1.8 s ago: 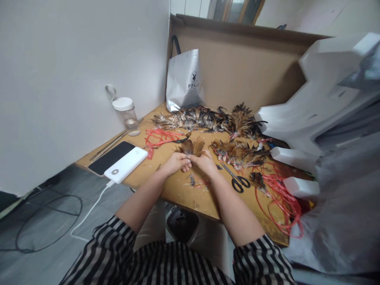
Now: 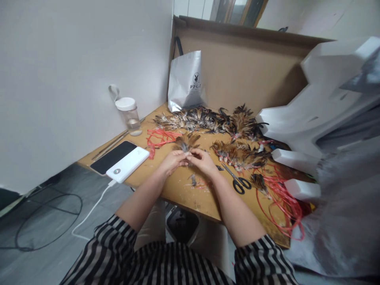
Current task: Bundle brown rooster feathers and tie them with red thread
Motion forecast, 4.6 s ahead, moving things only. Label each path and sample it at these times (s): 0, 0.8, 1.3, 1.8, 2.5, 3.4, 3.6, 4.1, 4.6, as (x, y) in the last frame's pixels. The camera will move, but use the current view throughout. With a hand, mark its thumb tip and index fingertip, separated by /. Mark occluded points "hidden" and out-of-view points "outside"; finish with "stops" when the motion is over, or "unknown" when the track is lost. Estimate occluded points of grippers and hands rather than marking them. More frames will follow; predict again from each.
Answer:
brown rooster feather bundle: (187, 144) (148, 130) (134, 123) (161, 116) (170, 112) (187, 139) stops
flat red twine strip: (151, 151) hidden hidden hidden hidden (188, 154) (190, 160) (191, 163) (195, 162)
left hand: (190, 155)/(191, 157) (160, 140)/(162, 140) (147, 133)/(151, 134) (173, 126)/(176, 127) (181, 124)/(183, 124) (191, 147)/(192, 148) stops
right hand: (188, 157)/(188, 155) (177, 152)/(173, 151) (161, 146)/(160, 147) (172, 136)/(170, 139) (177, 135)/(177, 137) (197, 144)/(195, 145) (196, 145)/(195, 148) (194, 148)/(194, 151) (196, 149)/(195, 151)

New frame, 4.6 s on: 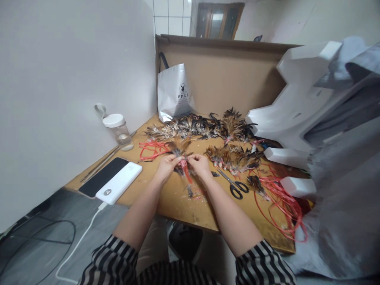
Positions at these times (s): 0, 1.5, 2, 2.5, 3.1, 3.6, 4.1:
brown rooster feather bundle: (179, 150) (187, 151) (188, 154) (190, 164) (193, 156) (188, 152) (205, 171)
flat red twine strip: (187, 173) (159, 164) stops
left hand: (182, 158)/(184, 159) (188, 160)/(190, 161) (192, 163)/(191, 168) (195, 174)/(192, 179) (196, 164)/(194, 169) (186, 164)/(187, 166) (198, 176)/(197, 181)
right hand: (188, 158)/(187, 160) (197, 151)/(197, 154) (195, 152)/(194, 152) (187, 164)/(184, 163) (192, 159)/(194, 161) (186, 162)/(183, 161) (195, 163)/(192, 162)

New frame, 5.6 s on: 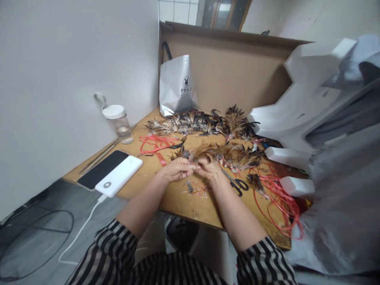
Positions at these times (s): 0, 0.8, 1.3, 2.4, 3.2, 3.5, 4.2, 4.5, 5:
brown rooster feather bundle: (202, 156) (193, 149) (194, 149) (188, 157) (184, 164) stops
left hand: (194, 167)/(193, 171) (191, 163)/(189, 164) (191, 161)/(189, 161) (185, 162)/(184, 166) (182, 174)/(181, 176) (183, 178)/(181, 180) stops

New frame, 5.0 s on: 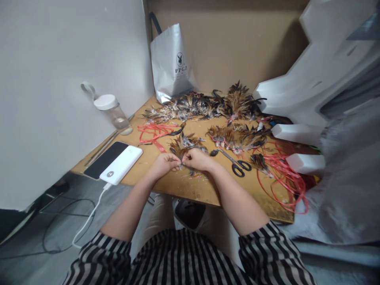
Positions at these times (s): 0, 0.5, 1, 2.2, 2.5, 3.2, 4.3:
left hand: (182, 163)/(180, 164) (183, 163)/(180, 163) (182, 166)/(181, 163) (180, 167)/(180, 164) (177, 165)/(181, 163) (178, 163)/(179, 164) (175, 167)/(176, 169)

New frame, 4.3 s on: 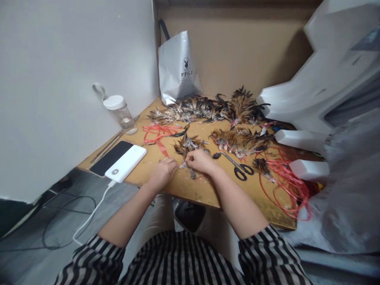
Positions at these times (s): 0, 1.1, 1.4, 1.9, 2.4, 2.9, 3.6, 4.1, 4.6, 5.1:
brown rooster feather bundle: (187, 153) (184, 149) (186, 134) (205, 131) (200, 132) (201, 132) (200, 133) (198, 133) (221, 128) (266, 141)
left hand: (178, 167)/(179, 169) (175, 159)/(175, 158) (182, 142)/(181, 141) (203, 140)/(201, 139) (198, 143)/(198, 144) (198, 143)/(196, 144) (195, 143)/(195, 143) (196, 145)/(195, 145) (195, 140)/(194, 141) (198, 143)/(196, 144)
right hand: (189, 163)/(187, 164) (190, 148)/(188, 148) (194, 139)/(194, 143) (205, 136)/(205, 141) (199, 139)/(201, 142) (199, 141)/(200, 143) (198, 142)/(198, 146) (198, 141)/(199, 145) (220, 134)/(221, 138) (269, 146)/(273, 151)

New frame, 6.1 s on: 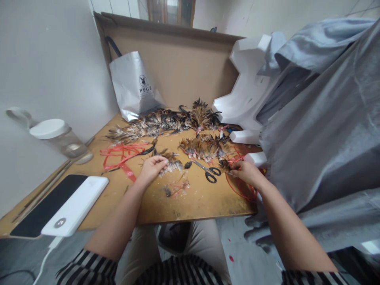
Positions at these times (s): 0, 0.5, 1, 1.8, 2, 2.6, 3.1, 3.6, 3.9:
small dark tied feather bundle: (226, 166) (230, 160) (229, 150) (224, 152) (223, 152) (221, 152) stops
left hand: (169, 161)/(167, 163) (169, 162)/(168, 163) (168, 161)/(167, 162) (168, 161)/(167, 162) (168, 162)/(167, 162) (142, 148)/(145, 151) (145, 149)/(148, 153) (147, 150)/(150, 156) (157, 155)/(159, 156)
right hand: (232, 171)/(232, 171) (235, 165)/(237, 169) (233, 156)/(234, 158) unknown

